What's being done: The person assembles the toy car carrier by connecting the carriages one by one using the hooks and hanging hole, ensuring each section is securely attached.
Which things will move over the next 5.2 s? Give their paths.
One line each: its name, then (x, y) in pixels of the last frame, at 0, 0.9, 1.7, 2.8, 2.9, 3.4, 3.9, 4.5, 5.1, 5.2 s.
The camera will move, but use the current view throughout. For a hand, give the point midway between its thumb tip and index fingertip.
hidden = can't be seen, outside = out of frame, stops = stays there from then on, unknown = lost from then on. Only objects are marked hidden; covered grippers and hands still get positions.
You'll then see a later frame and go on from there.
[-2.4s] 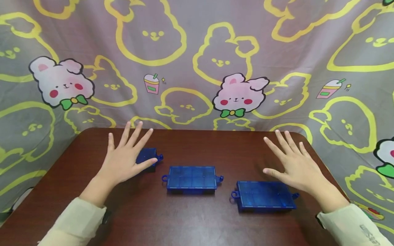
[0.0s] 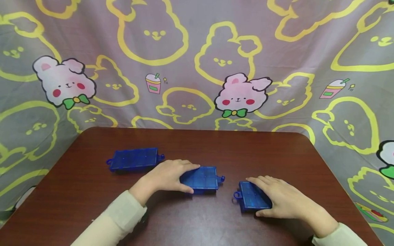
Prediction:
blue translucent toy carriage: (267, 196) (262, 188) (255, 182) stops
right hand: (250, 197) (245, 189) (239, 182) (236, 181) (236, 181) (237, 183) (236, 178) (221, 174) (202, 177) (199, 178)

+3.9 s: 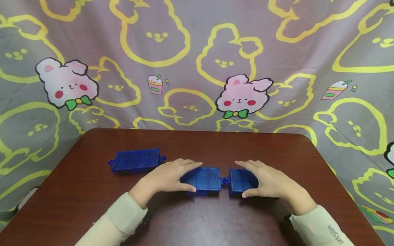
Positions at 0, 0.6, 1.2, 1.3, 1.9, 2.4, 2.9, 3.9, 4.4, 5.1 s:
blue translucent toy carriage: (137, 161) (137, 161) (137, 161) (137, 161) (138, 160) (137, 160) (135, 161) (136, 170) (137, 173) (140, 174)
left hand: (199, 177) (175, 164) (153, 158) (153, 159) (155, 160) (154, 160) (153, 161) (154, 171) (157, 175) (159, 176)
right hand: (238, 179) (223, 174) (203, 178) (201, 179) (194, 182) stops

